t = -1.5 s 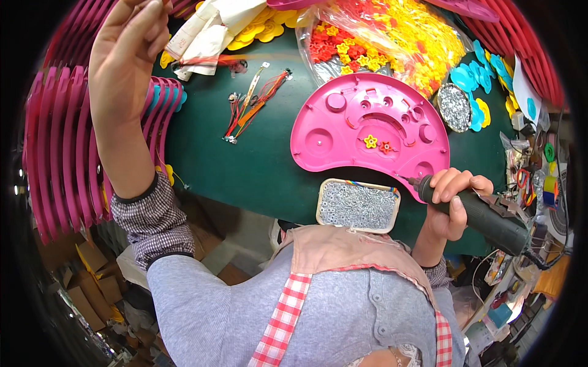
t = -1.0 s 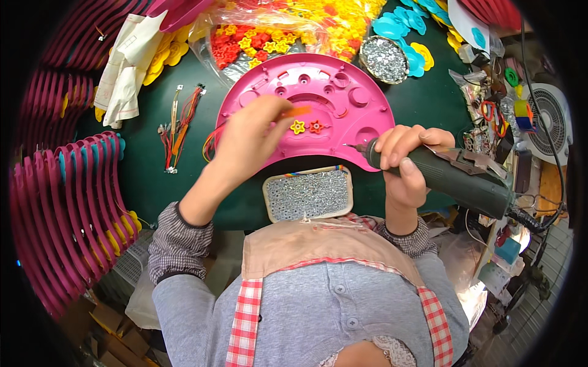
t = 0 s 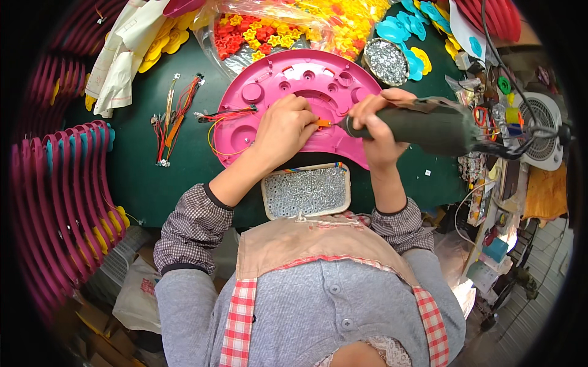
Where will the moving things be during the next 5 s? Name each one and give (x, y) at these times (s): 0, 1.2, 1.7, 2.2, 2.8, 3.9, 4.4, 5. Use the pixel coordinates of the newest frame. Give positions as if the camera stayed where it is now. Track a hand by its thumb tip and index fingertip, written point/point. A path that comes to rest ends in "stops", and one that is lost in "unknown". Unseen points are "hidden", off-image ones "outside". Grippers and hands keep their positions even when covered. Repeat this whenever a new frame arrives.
dark green electric screwdriver: (418, 127) (441, 183) (407, 139) (424, 156) (433, 198) (368, 100) (432, 132) (443, 160)
orange circuit board with wires: (319, 122) (312, 118) (307, 124) stops
left hand: (313, 128)/(314, 120) (317, 170)/(327, 146) (291, 129)/(289, 121) (294, 137)/(292, 123) (315, 184)/(318, 175) (316, 179)/(307, 138) (202, 133)/(197, 127) (259, 177)/(270, 172)
right hand: (367, 122)/(390, 97) (398, 178)/(427, 142) (343, 123)/(370, 94) (362, 142)/(385, 108) (383, 205)/(410, 167) (303, 105)/(314, 73) (394, 124)/(411, 84) (406, 145)/(426, 122)

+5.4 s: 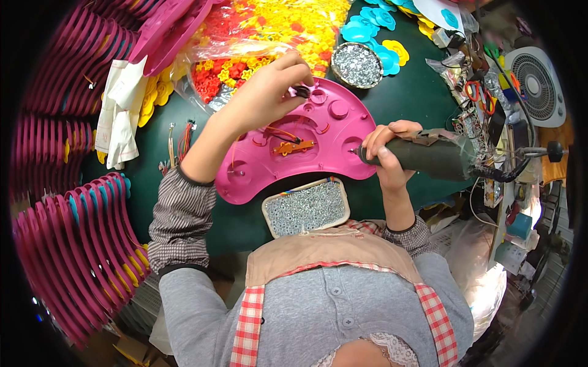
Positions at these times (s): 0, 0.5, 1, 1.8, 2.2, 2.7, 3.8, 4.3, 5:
dark green electric screwdriver: (424, 154) (450, 93) (451, 108) (451, 141) (451, 144) (446, 145) (409, 84) (431, 123) (436, 143)
orange circuit board with wires: (294, 147) (292, 154) (301, 167) (313, 162) stops
left hand: (302, 101)/(308, 87) (314, 104)/(321, 94) (323, 116)/(324, 102) (334, 137)/(335, 128) (337, 135)/(337, 125) (337, 131)/(334, 123) (328, 127)/(321, 121) (332, 135)/(330, 126) (335, 128)/(329, 116)
right hand: (377, 147)/(393, 123) (406, 74)/(423, 55) (417, 90)/(439, 65) (424, 142)/(445, 102) (415, 137)/(439, 101) (403, 132)/(433, 97) (366, 85)/(380, 60) (413, 126)/(429, 82) (406, 125)/(430, 87)

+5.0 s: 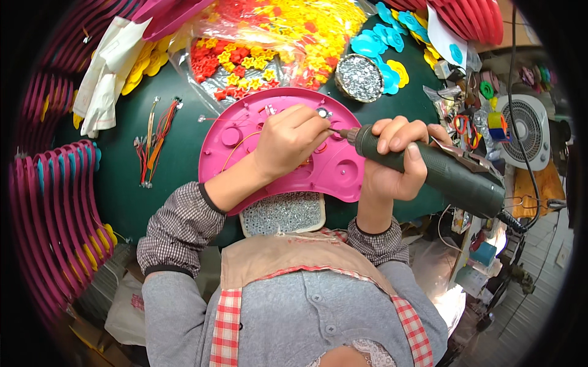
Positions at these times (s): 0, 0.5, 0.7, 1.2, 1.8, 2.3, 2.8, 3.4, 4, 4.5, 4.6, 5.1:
dark green electric screwdriver: (436, 170) (404, 118) (393, 109) (432, 119) (440, 127) stops
left hand: (327, 135)/(325, 121) (317, 134)/(309, 114) (317, 134)/(309, 115) (284, 116)/(288, 99) (290, 137)/(289, 129) (259, 146)/(257, 139) (266, 130)/(264, 125) (264, 129)/(263, 125) (256, 141)/(262, 129) (264, 137)/(260, 130) (266, 136)/(262, 130) (255, 132)/(255, 126)
right hand: (407, 147)/(437, 116) (363, 99)/(385, 79) (355, 93)/(376, 74) (389, 92)/(409, 74) (297, 147)/(299, 129) (344, 125)/(344, 122) (294, 115)/(286, 110) (300, 113)/(288, 104) (320, 130)/(320, 126) (321, 129)/(320, 126) (320, 131)/(320, 128) (331, 140)/(334, 129)

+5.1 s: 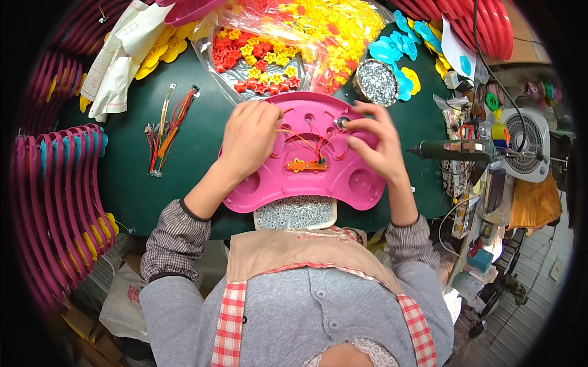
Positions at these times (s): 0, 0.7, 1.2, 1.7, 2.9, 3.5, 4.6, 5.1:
pink crescent-shaped plastic toy panel: (303, 147) (209, 58) hidden hidden hidden hidden hidden hidden
orange circuit board with wires: (306, 166) (212, 81) hidden hidden hidden hidden hidden hidden
stack of pink plastic toy panels: (62, 206) (62, 206) (62, 206) hidden hidden hidden (20, 199) (20, 199)
yellow plastic flower: hidden hidden (80, 101) (80, 101) (80, 101) (80, 101) (86, 147) (165, 159)
blue plastic flower: hidden hidden hidden hidden hidden hidden (409, 82) (380, 131)
left hand: (276, 126)/(276, 120) (150, 174)/(145, 167) unknown
right hand: (349, 140)/(352, 130) (405, 123)/(401, 112) (380, 116)/(374, 112) (376, 119)/(371, 118) (337, 112)/(336, 110) (339, 114)/(338, 115) (397, 84)/(414, 76) (367, 139)/(368, 132)

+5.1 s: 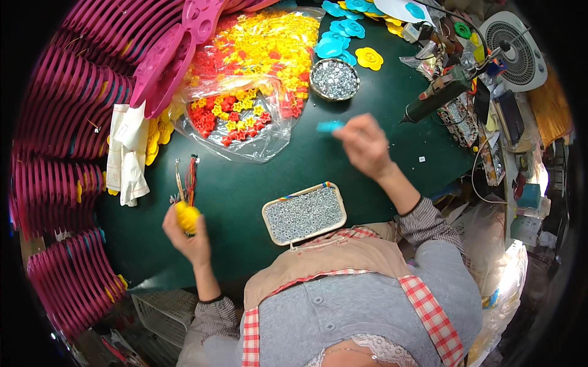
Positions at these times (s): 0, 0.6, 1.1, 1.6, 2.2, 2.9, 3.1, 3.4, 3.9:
pink crescent-shaped plastic toy panel: (158, 62) (158, 62) (171, 36) (259, 112) (266, 146) (268, 159) (270, 160) (278, 153) (281, 153)
yellow plastic flower: (187, 218) (232, 207) (232, 207) (232, 207) (232, 207) hidden hidden hidden hidden
blue plastic flower: (330, 127) (314, 160) (314, 160) (314, 160) hidden hidden hidden hidden hidden
left hand: (195, 216)/(173, 208) (208, 183)/(194, 171) (192, 56)/(178, 58) (182, 168)/(165, 152) (211, 188)/(198, 178) (222, 202)/(207, 192) (226, 203)/(211, 193) (233, 193)/(207, 179) (244, 112)/(240, 106)
right hand: (347, 135)/(341, 129) (339, 103)/(338, 98) (329, 119)/(313, 96) (337, 121)/(333, 93) (327, 146)/(330, 117) (337, 153)/(335, 124) (337, 154)/(335, 126) (344, 145)/(343, 117) (255, 99)/(256, 91)

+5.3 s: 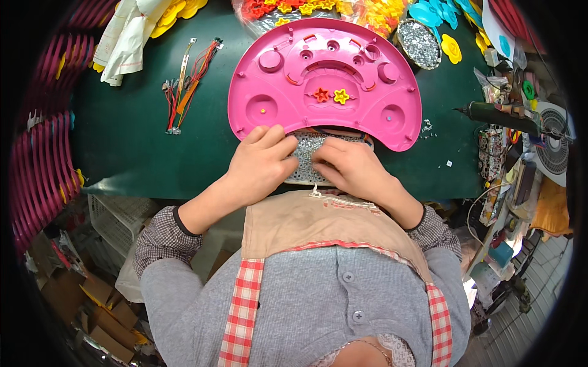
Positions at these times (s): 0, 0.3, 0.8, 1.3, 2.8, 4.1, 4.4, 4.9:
dark green electric screwdriver: (501, 117) (501, 117) (501, 117) (501, 117) (496, 179) (499, 189) stops
left hand: (288, 169)/(285, 164) (298, 167)/(298, 162) (304, 166)/(304, 160) (317, 101)/(315, 95) (307, 92)/(304, 88) stops
right hand: (318, 168)/(319, 161) (353, 113)/(348, 102) (350, 103)/(351, 98) (371, 94)/(377, 84) (472, 147)/(492, 140) (476, 165)/(503, 153) (474, 166)/(501, 154) (472, 170)/(499, 159)

